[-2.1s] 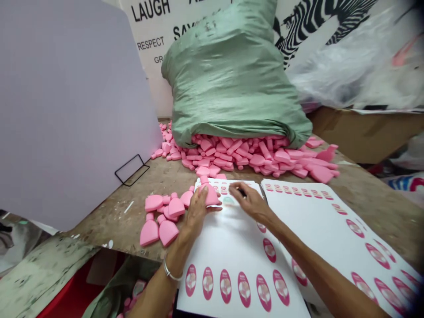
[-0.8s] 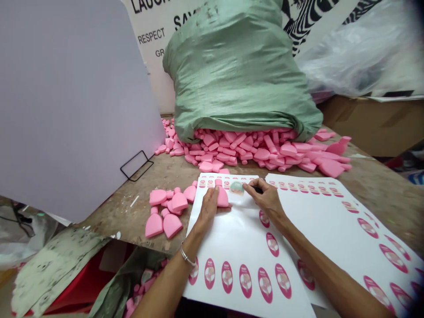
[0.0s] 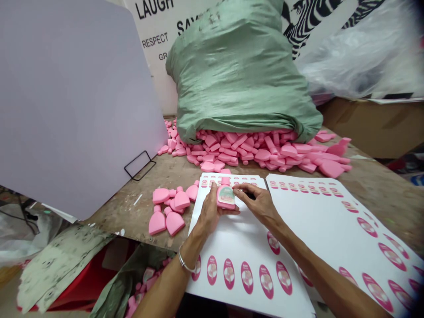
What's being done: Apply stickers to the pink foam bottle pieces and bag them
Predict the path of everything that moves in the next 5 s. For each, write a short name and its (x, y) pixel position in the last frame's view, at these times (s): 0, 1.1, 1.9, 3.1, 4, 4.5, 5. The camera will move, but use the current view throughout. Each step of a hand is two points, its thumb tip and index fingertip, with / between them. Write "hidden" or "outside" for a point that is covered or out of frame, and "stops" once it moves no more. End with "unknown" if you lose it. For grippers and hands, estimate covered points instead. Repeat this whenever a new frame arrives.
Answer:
black tweezers: (248, 193) (249, 194) (240, 202) (252, 204) stops
open green woven sack: (136, 283) (136, 283) (136, 283) (136, 283) outside outside outside
bunch of pink foam bottles: (172, 208) (172, 208) (172, 208) (125, 266) hidden hidden hidden
pink foam bottle: (226, 196) (236, 212) (159, 220) hidden hidden hidden hidden
pale green sticker: (227, 195) (237, 212) (162, 221) hidden hidden hidden hidden
left hand: (216, 181)/(232, 192) (244, 219)/(245, 206) (162, 215)/(164, 208) (116, 255)/(125, 253) outside unknown
right hand: (234, 190)/(233, 190) (233, 194)/(235, 192) (241, 201)/(238, 201) (146, 270)/(141, 248) unknown

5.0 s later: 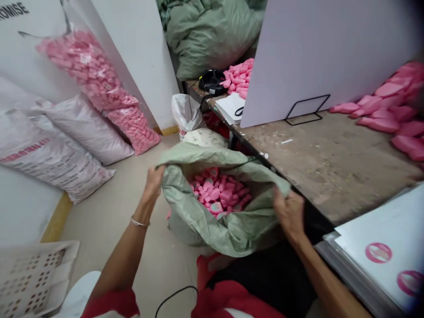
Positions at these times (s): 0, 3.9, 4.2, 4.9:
open green woven sack: (222, 200) (241, 216) (257, 208) (411, 230)
left hand: (167, 163)/(168, 163) (215, 177)/(214, 178) (241, 179)/(245, 182) unknown
right hand: (273, 187)/(271, 197) (316, 301)/(297, 289) outside outside

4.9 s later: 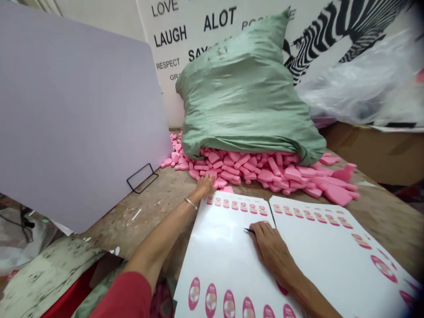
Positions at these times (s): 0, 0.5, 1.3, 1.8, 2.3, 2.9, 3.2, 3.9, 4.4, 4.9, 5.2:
black tweezers: (250, 231) (287, 244) (284, 255) (282, 264) (280, 270) (287, 269) (286, 268) (277, 282) (276, 281) (268, 256) (252, 207)
white sticker sheet: (232, 256) (236, 260) (299, 274) (352, 286) stops
pink foam bottle: hidden (193, 193) (202, 242) (239, 271) (251, 273) (241, 264) (238, 267) (248, 276) (249, 276) (249, 295) (179, 244)
pale green sticker: hidden hidden (262, 272) (262, 272) (261, 269) (261, 267) (259, 269) (249, 282) (249, 281) (249, 300) (181, 248)
right hand: (253, 233)/(250, 233) (274, 239)/(283, 240) unknown

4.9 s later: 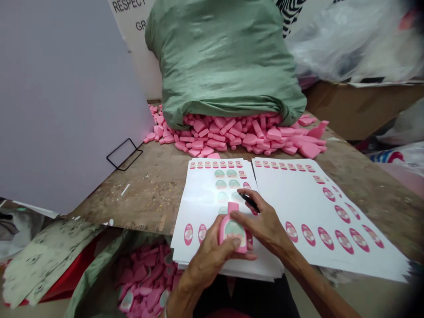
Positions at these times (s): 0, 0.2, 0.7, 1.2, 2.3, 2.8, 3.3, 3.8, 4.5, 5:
black tweezers: (250, 201) (237, 166) (238, 175) (238, 187) (256, 215) (242, 225) (238, 209) (200, 155) (222, 177) (237, 196)
pink foam bottle: (233, 230) (171, 205) (155, 197) stops
pink foam bottle: hidden hidden hidden (209, 196) (213, 226) (216, 224) (219, 227) (168, 196) (171, 197) (171, 197)
pink foam bottle: hidden hidden hidden hidden hidden hidden hidden hidden (214, 199) (214, 210)
pale green sticker: (233, 232) (173, 208) (153, 196) stops
pale green sticker: (226, 214) (226, 214) (226, 214) (226, 214) (230, 214) (215, 228) (218, 229) hidden hidden hidden
left hand: (240, 238)/(240, 224) (178, 210)/(176, 204) (201, 197)/(204, 192) (213, 192)/(216, 190) (202, 211)/(219, 216) (198, 210)/(222, 214) (229, 238)/(226, 222) (163, 206)/(163, 187) (218, 200)/(217, 192) (219, 200)/(219, 202)
right hand: (236, 210)/(242, 190) (229, 170)/(232, 165) (210, 154)/(219, 153) (233, 191)/(233, 198) (239, 214)/(246, 217) (227, 223)/(235, 226) (221, 222)/(231, 203) (199, 154)/(199, 152) (206, 184)/(218, 185) (234, 196)/(237, 198)

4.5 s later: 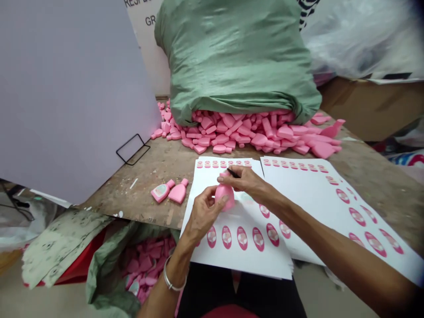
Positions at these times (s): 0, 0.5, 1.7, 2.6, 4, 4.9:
black tweezers: (233, 173) (245, 194) (245, 198) (243, 204) (262, 186) (265, 199)
pink foam bottle: (225, 194) (223, 206) (222, 205) (220, 205) (178, 178) (178, 178)
pale green sticker: hidden hidden (231, 198) (221, 208) hidden hidden
left hand: (228, 196)/(226, 189) (228, 196)/(227, 199) (224, 195)/(225, 197) (208, 193)/(226, 196) (247, 197)/(243, 202) (249, 190)/(246, 192)
right hand: (217, 180)/(228, 182) (242, 194)/(245, 196) (238, 197)/(245, 199) (229, 201)/(238, 205) (258, 184)/(256, 185) (256, 198)/(262, 198)

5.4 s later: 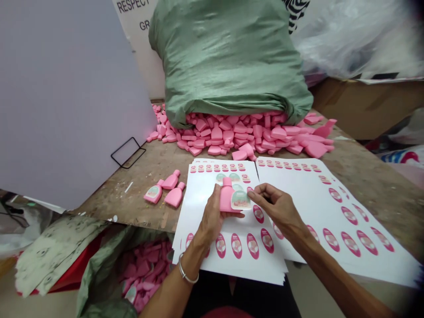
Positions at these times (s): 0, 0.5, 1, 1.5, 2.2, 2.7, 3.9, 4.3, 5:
black tweezers: (262, 195) (255, 196) (243, 185) (248, 145) (249, 183) (248, 184) (253, 187) (253, 176) (261, 144)
pink foam bottle: (229, 197) (231, 197) (233, 204) (164, 186) (161, 194) stops
pink foam bottle: (240, 155) (240, 155) (240, 155) (240, 149) (231, 190) (231, 190) (227, 190) (227, 191) (176, 174)
pale green sticker: (240, 200) (232, 200) (234, 205) (164, 189) (160, 193) stops
pale green sticker: (238, 186) (238, 186) (238, 186) (238, 186) (239, 186) (240, 186) (229, 193) (228, 192) hidden
left hand: (218, 183)/(237, 190) (218, 184)/(238, 189) (244, 213)/(239, 194) (172, 181)/(158, 171) (238, 182)/(234, 185) (237, 183)/(235, 185) (216, 174)/(237, 184) (242, 197)/(238, 187) (184, 172)/(173, 159)
right hand: (250, 192)/(257, 197) (240, 192)/(247, 198) (231, 193)/(241, 178) (250, 149)/(249, 147) (247, 183)/(247, 184) (243, 184)/(246, 184) (237, 187)/(234, 184) (233, 188)/(239, 170) (251, 153)/(255, 149)

